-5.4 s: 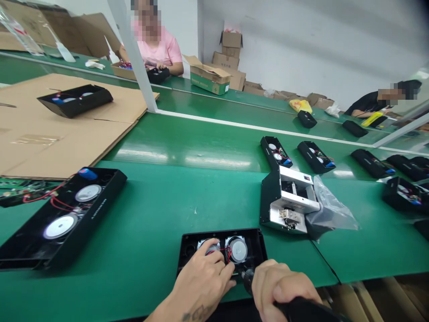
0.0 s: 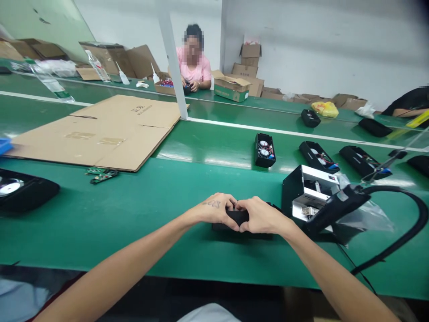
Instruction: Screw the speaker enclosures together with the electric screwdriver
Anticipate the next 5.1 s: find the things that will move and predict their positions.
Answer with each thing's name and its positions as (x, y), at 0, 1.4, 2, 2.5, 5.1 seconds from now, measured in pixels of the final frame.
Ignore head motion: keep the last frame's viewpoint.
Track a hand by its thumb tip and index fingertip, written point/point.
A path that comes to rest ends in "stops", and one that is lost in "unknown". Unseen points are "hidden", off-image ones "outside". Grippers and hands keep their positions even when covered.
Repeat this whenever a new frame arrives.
black electric screwdriver: (335, 208) (335, 208) (335, 208) (339, 217) (287, 254)
black speaker enclosure: (245, 220) (247, 221) (245, 235) (246, 236) (249, 232)
left hand: (239, 231)/(227, 220) (240, 237)/(227, 230) (232, 257)/(229, 249) (233, 256)/(225, 249) (241, 248)/(242, 246)
right hand: (242, 229)/(238, 219) (238, 234)/(234, 229) (275, 236)/(274, 231) (313, 209)/(320, 206) (237, 244)/(243, 246)

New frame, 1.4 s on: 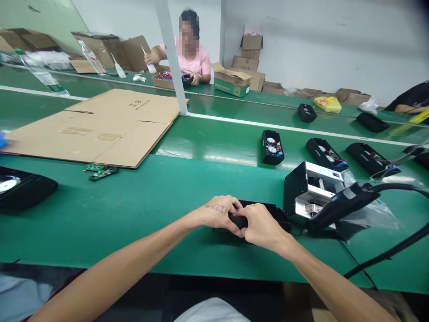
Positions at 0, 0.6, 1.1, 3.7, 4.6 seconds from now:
black electric screwdriver: (340, 206) (340, 206) (345, 216) (294, 254) (356, 240)
black speaker enclosure: (249, 219) (247, 232) (248, 233) (251, 229) (245, 231)
left hand: (243, 235)/(230, 228) (234, 254)/(231, 247) (236, 254)/(227, 246) (243, 245)/(245, 244) (258, 251)/(250, 243)
right hand: (241, 232)/(236, 227) (279, 235)/(279, 230) (318, 207)/(324, 204) (241, 244)/(248, 246) (327, 227)/(331, 224)

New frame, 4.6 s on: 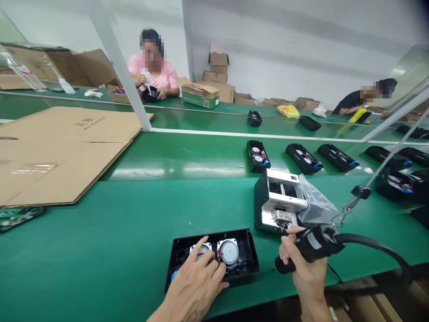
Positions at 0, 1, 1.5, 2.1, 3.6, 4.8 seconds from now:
black electric screwdriver: (310, 248) (323, 202) (355, 245) (328, 214) (358, 304) hidden
left hand: (230, 278)/(219, 271) (231, 274)/(221, 276) (232, 273)/(220, 275) (231, 273)/(220, 276) (240, 302)/(242, 292) unknown
right hand: (286, 238)/(291, 233) (291, 196)/(299, 197) (319, 231)/(324, 226) (291, 202)/(302, 202) (348, 295)/(336, 285) unknown

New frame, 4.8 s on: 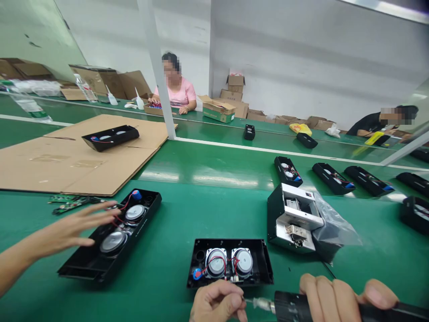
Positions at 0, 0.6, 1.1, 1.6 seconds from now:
black electric screwdriver: hidden hidden (344, 289) (323, 279)

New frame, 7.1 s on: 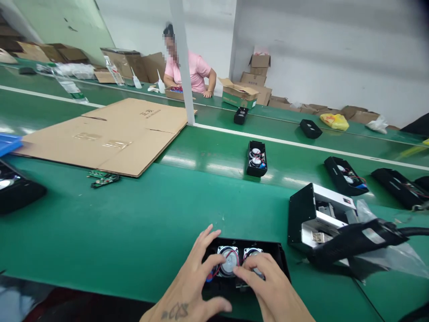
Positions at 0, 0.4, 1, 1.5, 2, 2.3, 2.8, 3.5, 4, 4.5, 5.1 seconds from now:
black electric screwdriver: (355, 241) (355, 241) (355, 241) (355, 241) (355, 241) (355, 241) (355, 241) (355, 241) (355, 238) outside (412, 273)
black speaker enclosure: (243, 264) (245, 265) (246, 259) (244, 251) (243, 251) (245, 249) (244, 249) (247, 253) (244, 263) (241, 259) (244, 258)
left hand: (223, 298)/(224, 263) (217, 289)/(225, 277) (226, 291)/(234, 274) (231, 276)/(224, 262) (231, 274)/(222, 261) (231, 272)/(225, 260) (230, 270)/(224, 260) (226, 281)/(228, 275) (226, 290)/(219, 281) (230, 290)/(218, 276) (234, 289)/(222, 277)
right hand: (254, 278)/(234, 271) (242, 281)/(233, 283) (246, 287)/(227, 278) (243, 269)/(236, 258) (240, 268)/(237, 261) (235, 268)/(230, 250) (238, 264)/(234, 256) (237, 276)/(230, 265) (338, 239)/(351, 234) (406, 252)/outside (358, 251)/(369, 248)

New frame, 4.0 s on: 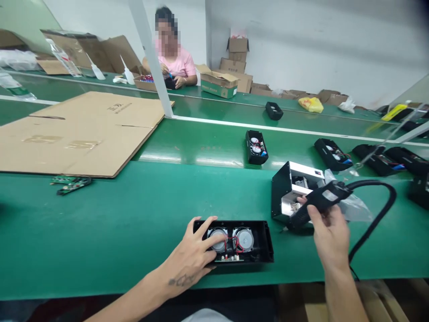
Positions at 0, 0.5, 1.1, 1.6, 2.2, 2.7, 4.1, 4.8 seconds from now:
black electric screwdriver: (320, 202) (418, 229) (355, 219) (363, 272) (325, 272) (304, 273) (358, 243) (285, 240)
left hand: (217, 267)/(210, 261) (221, 266)/(209, 257) (224, 264)/(212, 256) (227, 264)/(217, 257) (226, 266)/(217, 258) (226, 267)/(219, 260) (227, 264)/(221, 255) (227, 265)/(225, 255)
right hand: (308, 205)/(319, 200) (354, 204)/(375, 209) (321, 211)/(329, 207) (320, 253)/(324, 250) (279, 250)/(286, 255) (270, 259)/(280, 265) (321, 228)/(325, 223) (237, 235)/(243, 231)

